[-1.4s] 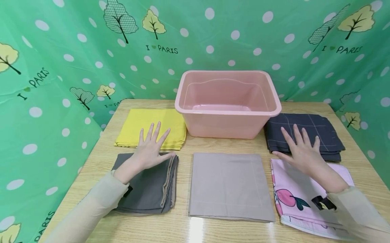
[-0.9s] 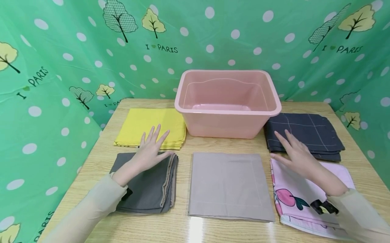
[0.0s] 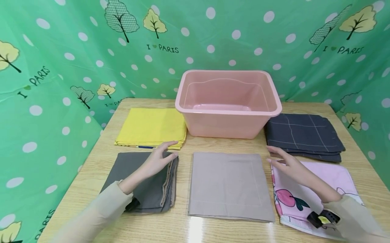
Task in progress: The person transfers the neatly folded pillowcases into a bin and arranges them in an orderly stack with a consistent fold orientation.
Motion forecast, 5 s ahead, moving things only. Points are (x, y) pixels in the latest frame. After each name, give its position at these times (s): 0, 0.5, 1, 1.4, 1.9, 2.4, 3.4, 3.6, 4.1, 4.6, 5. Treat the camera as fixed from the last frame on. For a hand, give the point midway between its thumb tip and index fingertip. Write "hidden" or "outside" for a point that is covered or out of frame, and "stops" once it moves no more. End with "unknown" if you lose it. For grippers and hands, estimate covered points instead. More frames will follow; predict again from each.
light gray folded pillowcase: (230, 185) (230, 185) (230, 185) (230, 185) (230, 185) (230, 184) (230, 184) (229, 183) (230, 178) (231, 171) (231, 166)
left hand: (175, 148) (179, 154) (182, 161) (185, 163) (189, 164) (194, 167) (194, 169) (194, 168) (192, 162) (191, 154) (189, 147)
right hand: (267, 153) (264, 158) (263, 162) (264, 163) (261, 163) (258, 167) (256, 168) (255, 167) (257, 161) (260, 154) (264, 148)

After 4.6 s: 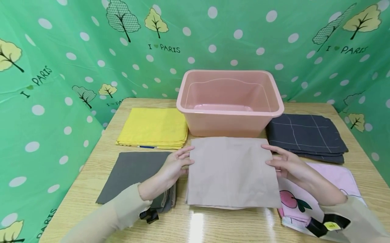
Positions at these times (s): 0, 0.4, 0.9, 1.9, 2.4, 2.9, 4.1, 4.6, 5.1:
light gray folded pillowcase: (232, 171) (233, 167) (232, 158) (236, 132) (237, 120) (236, 109) (236, 87) (233, 85) (232, 87)
left hand: (192, 154) (190, 148) (189, 139) (191, 112) (194, 100) (195, 90) (197, 71) stops
right hand: (262, 154) (266, 149) (269, 141) (273, 114) (273, 101) (271, 89) (266, 69) (263, 67) (261, 71)

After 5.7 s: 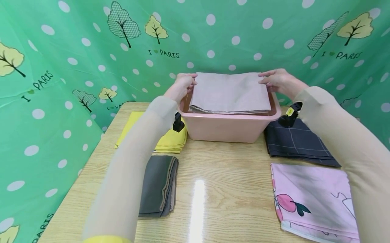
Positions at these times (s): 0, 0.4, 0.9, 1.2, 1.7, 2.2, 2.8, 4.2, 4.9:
light gray folded pillowcase: (230, 92) (230, 94) (230, 97) (222, 109) stops
left hand: (195, 78) (195, 79) (195, 82) (195, 81) (200, 81) (202, 82) (209, 85) (241, 127) (254, 149)
right hand: (258, 77) (257, 78) (258, 81) (260, 81) (258, 81) (263, 84) (276, 92) (312, 132) (326, 152)

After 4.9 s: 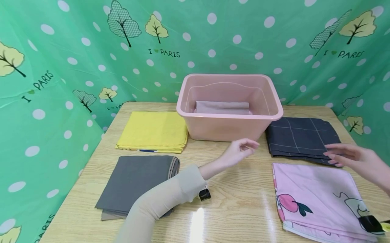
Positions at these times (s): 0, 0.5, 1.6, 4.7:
left hand: (255, 149) (264, 163) (273, 176) (276, 184)
right hand: (329, 152) (335, 164) (350, 178) unknown

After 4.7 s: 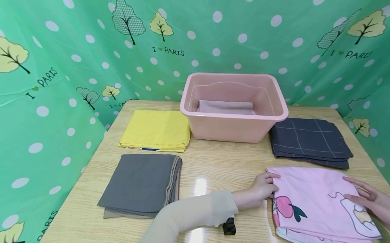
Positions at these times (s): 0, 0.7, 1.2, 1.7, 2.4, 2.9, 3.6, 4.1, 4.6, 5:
pink cartoon-print folded pillowcase: (319, 201) (306, 197) (293, 191) (278, 184) (260, 177) (251, 173) (247, 165) (247, 157) (246, 146) (244, 137)
left hand: (280, 186) (267, 180) (255, 175) (241, 167) (224, 160) (215, 155) (208, 148) (206, 140) (204, 130) (203, 121)

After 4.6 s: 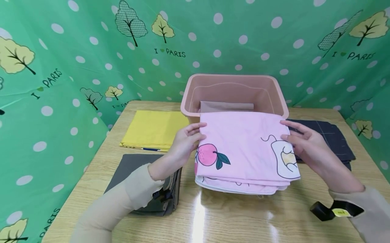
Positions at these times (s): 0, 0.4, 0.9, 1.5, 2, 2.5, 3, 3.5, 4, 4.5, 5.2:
pink cartoon-print folded pillowcase: (246, 146) (244, 138) (243, 130) (242, 116) (239, 107) (237, 99) (236, 93) (235, 90) (235, 89) (232, 90) (233, 93)
left hand: (204, 130) (202, 122) (203, 114) (203, 102) (203, 93) (201, 87) (201, 82) (200, 78) (201, 77) (199, 77) (201, 82)
right hand: (280, 128) (278, 120) (276, 110) (273, 98) (269, 91) (266, 85) (263, 79) (262, 77) (261, 77) (260, 78) (261, 81)

